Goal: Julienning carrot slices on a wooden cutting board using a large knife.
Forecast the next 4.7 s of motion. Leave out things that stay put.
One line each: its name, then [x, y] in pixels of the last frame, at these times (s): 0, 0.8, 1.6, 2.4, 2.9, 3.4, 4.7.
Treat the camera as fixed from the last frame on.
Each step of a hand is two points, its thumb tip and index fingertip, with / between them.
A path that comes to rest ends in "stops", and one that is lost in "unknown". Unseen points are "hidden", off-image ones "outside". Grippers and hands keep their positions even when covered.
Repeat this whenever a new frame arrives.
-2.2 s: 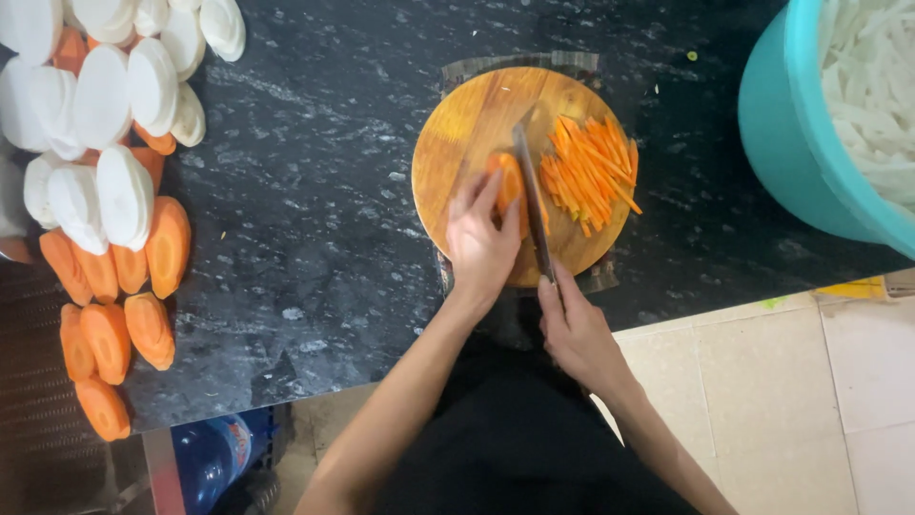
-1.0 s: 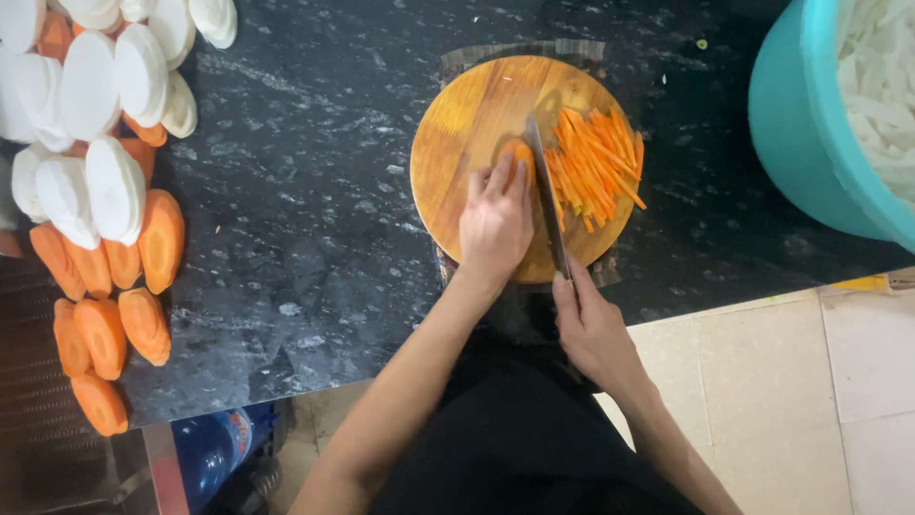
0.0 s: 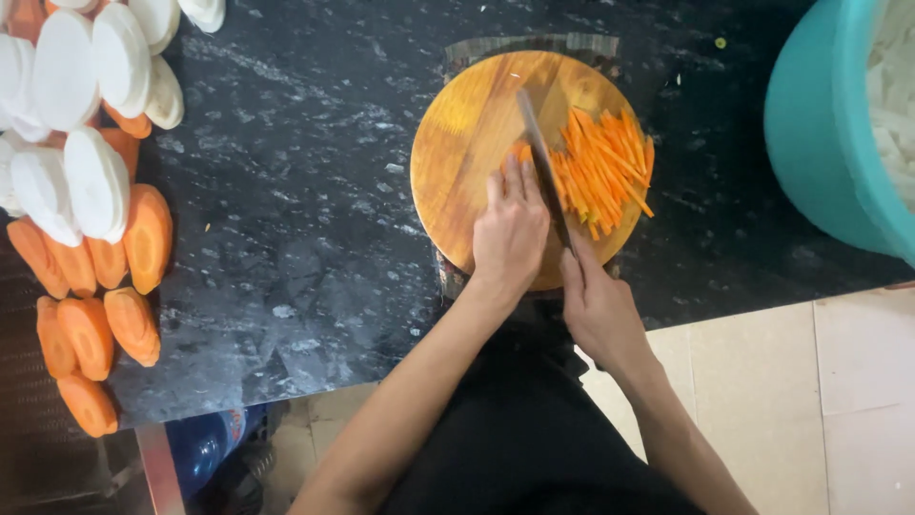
large knife with wooden handle: [553, 203] [560, 207] [553, 209] [546, 215] [553, 214] [548, 228] [535, 217]
stack of carrot slices: [523, 156] [522, 157] [520, 164] [517, 165] [517, 168] [517, 177] [513, 188]
left hand: [522, 200]/[525, 162] [520, 204]/[522, 162] [513, 206]/[521, 165] [522, 220]/[515, 167] [519, 218]/[516, 169] [522, 219]/[512, 171] [509, 219]/[513, 188]
right hand: [562, 255]/[563, 225] [568, 266]/[567, 226] [563, 264]/[562, 235] [557, 274]/[554, 239] [565, 269]/[561, 244] [557, 286]/[552, 257] [547, 265]/[543, 242]

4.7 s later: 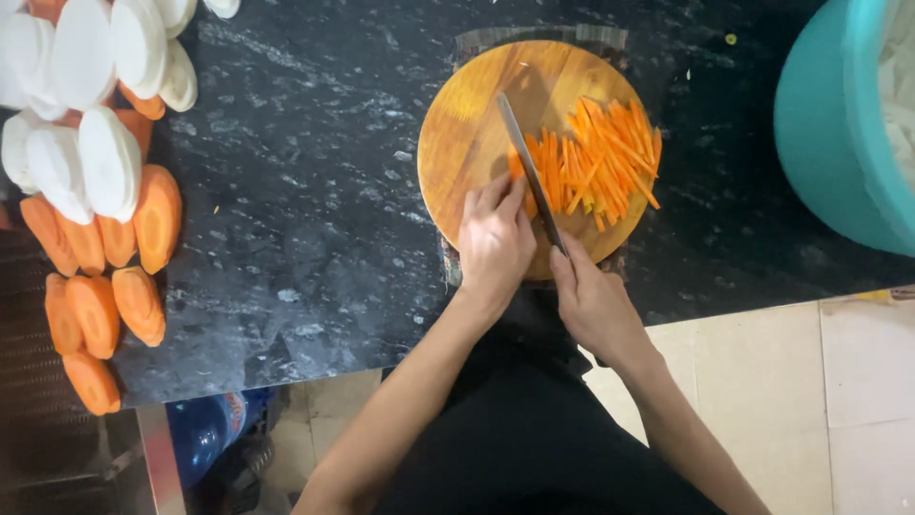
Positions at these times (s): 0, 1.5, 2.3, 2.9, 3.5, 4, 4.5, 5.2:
large knife with wooden handle: [542, 205] [538, 206] [534, 206] [542, 233] [537, 227] [531, 220] [529, 231] [531, 232]
stack of carrot slices: [520, 177] [519, 193] [517, 196] [518, 203] [518, 204] [515, 203] [513, 209] [490, 207]
left hand: [516, 208]/[521, 178] [516, 202]/[508, 198] [511, 206]/[507, 201] [512, 207]/[508, 199] [513, 212]/[510, 201] [506, 210]/[503, 199] [510, 215]/[507, 202] [484, 210]/[480, 203]
right hand: [552, 251]/[549, 231] [547, 256]/[541, 233] [544, 253]/[538, 232] [552, 290]/[544, 262] [552, 285]/[547, 259] [546, 271]/[541, 250] [545, 289]/[539, 262] [536, 289]/[532, 260]

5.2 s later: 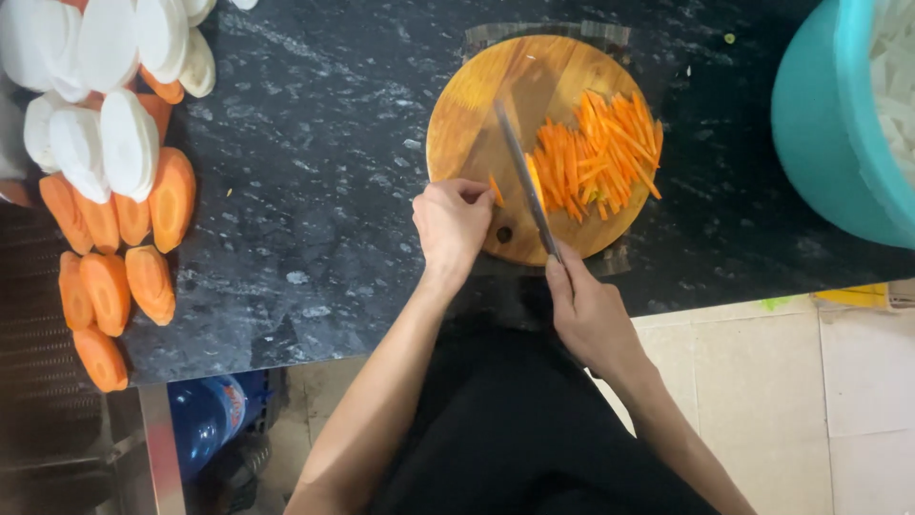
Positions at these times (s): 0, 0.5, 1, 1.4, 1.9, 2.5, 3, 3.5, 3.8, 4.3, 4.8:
large knife with wooden handle: [538, 209] [512, 220] [508, 224] [516, 227] [525, 223] [568, 192] [557, 192] [552, 197] [552, 200] [548, 197] [559, 193]
stack of carrot slices: [100, 358] [100, 358] [100, 358] [89, 358] [40, 386] [528, 162] [524, 175] [525, 167] [523, 160] stops
left hand: [490, 194]/[487, 187] [483, 195]/[483, 189] [367, 208]/[382, 219] [79, 357]/[21, 366] [79, 389]/[22, 386] [537, 187]/[522, 159] [528, 175]/[515, 145] [526, 184]/[523, 156] [524, 186]/[523, 158] [526, 205]/[523, 154] [517, 210]/[521, 154]
right hand: [541, 262]/[538, 238] [525, 271]/[524, 248] [532, 275]/[523, 274] [537, 266]/[534, 273] [547, 270]/[536, 269] [572, 237]/[572, 219] [558, 239]/[559, 213] [559, 246]/[563, 226] [558, 244]/[560, 224] [556, 254]/[557, 227] [568, 240]/[566, 219]

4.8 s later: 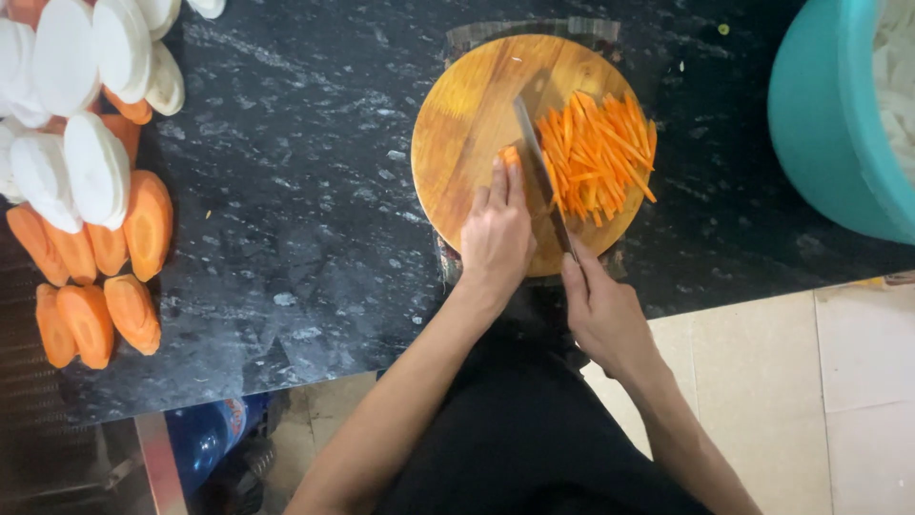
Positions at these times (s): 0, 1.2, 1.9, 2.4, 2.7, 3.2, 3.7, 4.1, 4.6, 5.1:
large knife with wooden handle: [552, 207] [538, 216] [534, 210] [546, 213] [533, 215] [542, 214] [533, 226] [533, 215] [536, 234] [527, 213]
stack of carrot slices: [512, 160] [506, 166] [506, 170] [501, 166] [503, 173] [501, 172] [501, 177] [499, 175] [503, 189] [507, 193]
left hand: [509, 220]/[511, 164] [515, 222]/[508, 167] [515, 226]/[506, 171] [509, 228]/[504, 172] [514, 227]/[503, 176] [504, 226]/[502, 180] [517, 228]/[503, 180] [505, 221]/[502, 178] [510, 222]/[506, 183] [503, 200]/[505, 193]
right hand: [563, 259]/[560, 233] [549, 275]/[543, 241] [544, 268]/[541, 235] [558, 261]/[556, 236] [548, 273]/[543, 244] [551, 266]/[547, 239] [550, 287]/[548, 256] [551, 267]/[543, 240] [554, 294]/[545, 265] [537, 260]/[531, 236]

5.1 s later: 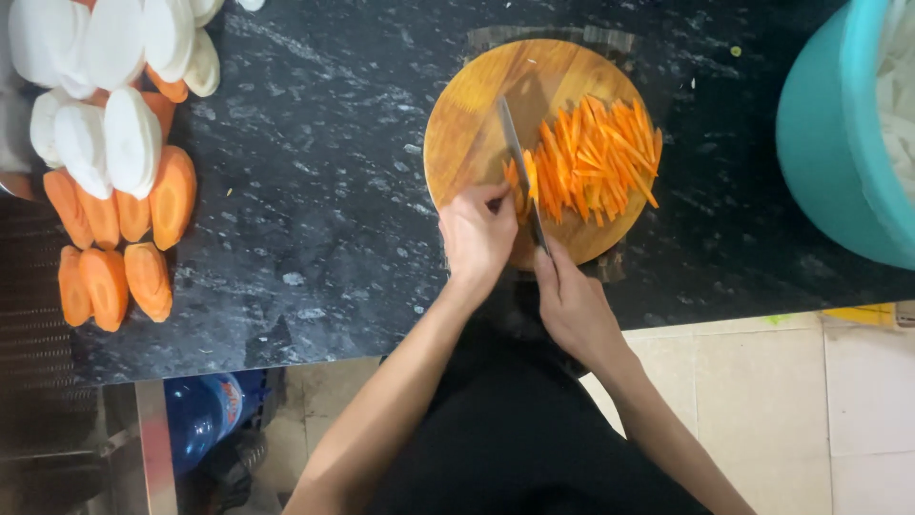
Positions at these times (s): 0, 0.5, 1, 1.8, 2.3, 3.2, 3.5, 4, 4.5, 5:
large knife with wooden handle: [530, 205] [526, 200] [532, 224] [535, 228] [527, 228] [537, 220] [535, 220] [540, 219] [549, 213] [523, 220]
stack of carrot slices: [513, 185] [515, 199] [516, 205] [517, 208] [514, 213] [515, 189] [514, 187] [519, 185] [499, 182] [503, 185]
left hand: [510, 195]/[512, 190] [509, 210]/[507, 204] [508, 212]/[505, 206] [509, 217]/[507, 207] [506, 217]/[503, 207] [506, 196]/[508, 189] [507, 193]/[507, 191] [502, 192]/[505, 194] [501, 194]/[502, 198] [496, 191]/[496, 194]
right hand: [537, 248]/[534, 229] [536, 246]/[534, 226] [544, 277]/[539, 252] [549, 282]/[544, 257] [538, 277]/[534, 254] [548, 270]/[548, 249] [545, 269]/[543, 247] [547, 274]/[546, 248] [556, 269]/[555, 245] [535, 272]/[531, 248]

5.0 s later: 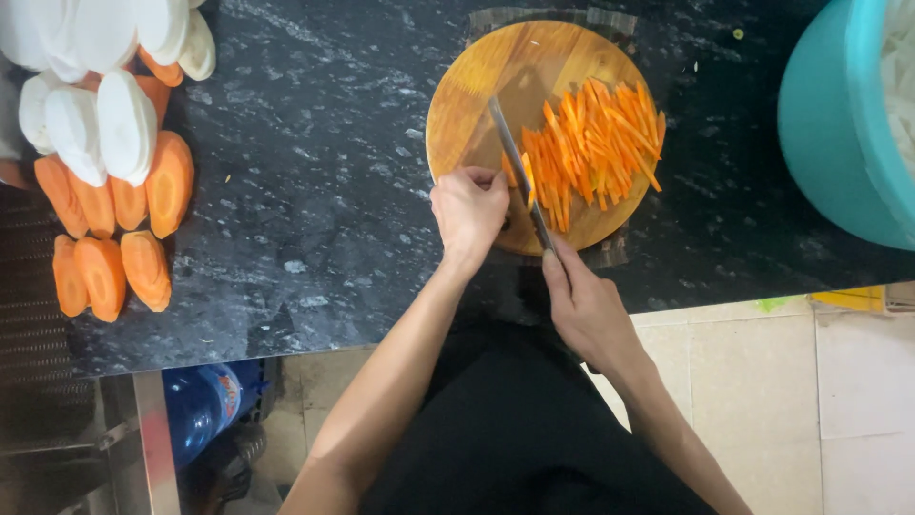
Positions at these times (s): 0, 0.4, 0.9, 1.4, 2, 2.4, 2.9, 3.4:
large knife with wooden handle: [530, 203] [528, 206] [566, 174] [611, 166] [636, 143] [665, 180] [629, 201] [585, 217]
pile of julienned carrot strips: [593, 146] [593, 146] [593, 146] [628, 127] [616, 130] [606, 141] [570, 145] [565, 125]
left hand: [500, 176]/[500, 179] [500, 176]/[502, 179] [499, 145]/[499, 139] [611, 183]/[624, 125] [643, 185]/[650, 110] [562, 149]/[526, 102] [596, 134]/[531, 85] [587, 154]/[581, 110]
right hand: [543, 254]/[537, 232] [541, 260]/[539, 235] [565, 227]/[568, 197] [612, 237]/[626, 191] [640, 190]/[629, 170] [659, 236]/[667, 209] [653, 238]/[637, 222] [592, 238]/[572, 215]

